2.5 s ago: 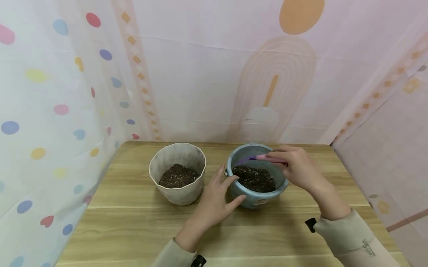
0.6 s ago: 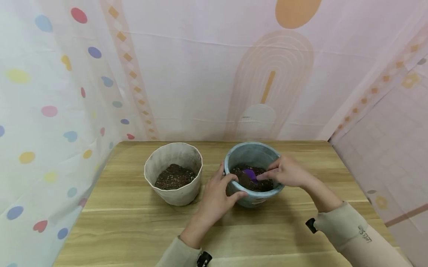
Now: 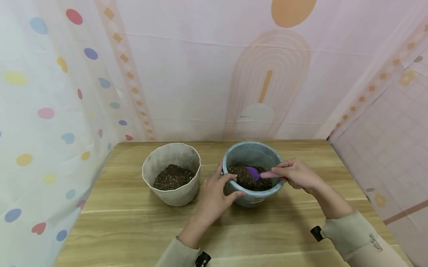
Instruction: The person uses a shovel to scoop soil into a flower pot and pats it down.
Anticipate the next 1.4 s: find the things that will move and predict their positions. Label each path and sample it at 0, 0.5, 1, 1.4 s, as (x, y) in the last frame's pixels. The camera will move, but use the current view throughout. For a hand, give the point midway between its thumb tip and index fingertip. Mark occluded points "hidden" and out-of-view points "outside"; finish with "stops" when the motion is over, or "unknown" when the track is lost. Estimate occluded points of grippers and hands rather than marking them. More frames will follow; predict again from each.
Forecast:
small purple shovel with pink handle: (260, 175) (265, 174) (267, 166) (259, 161)
left hand: (231, 186) (230, 186) (227, 178) (208, 171)
right hand: (258, 171) (272, 175) (271, 167) (264, 161)

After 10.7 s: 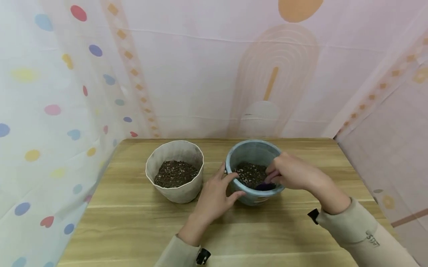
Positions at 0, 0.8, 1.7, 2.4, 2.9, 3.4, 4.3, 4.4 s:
small purple shovel with pink handle: hidden (262, 162) (270, 177) (267, 182) (265, 175) (269, 172) (262, 162) (255, 161)

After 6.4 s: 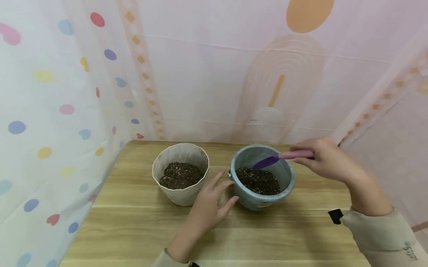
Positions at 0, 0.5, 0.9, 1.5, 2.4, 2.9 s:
small purple shovel with pink handle: hidden (249, 171) (274, 160) (268, 179) (272, 181) (276, 176)

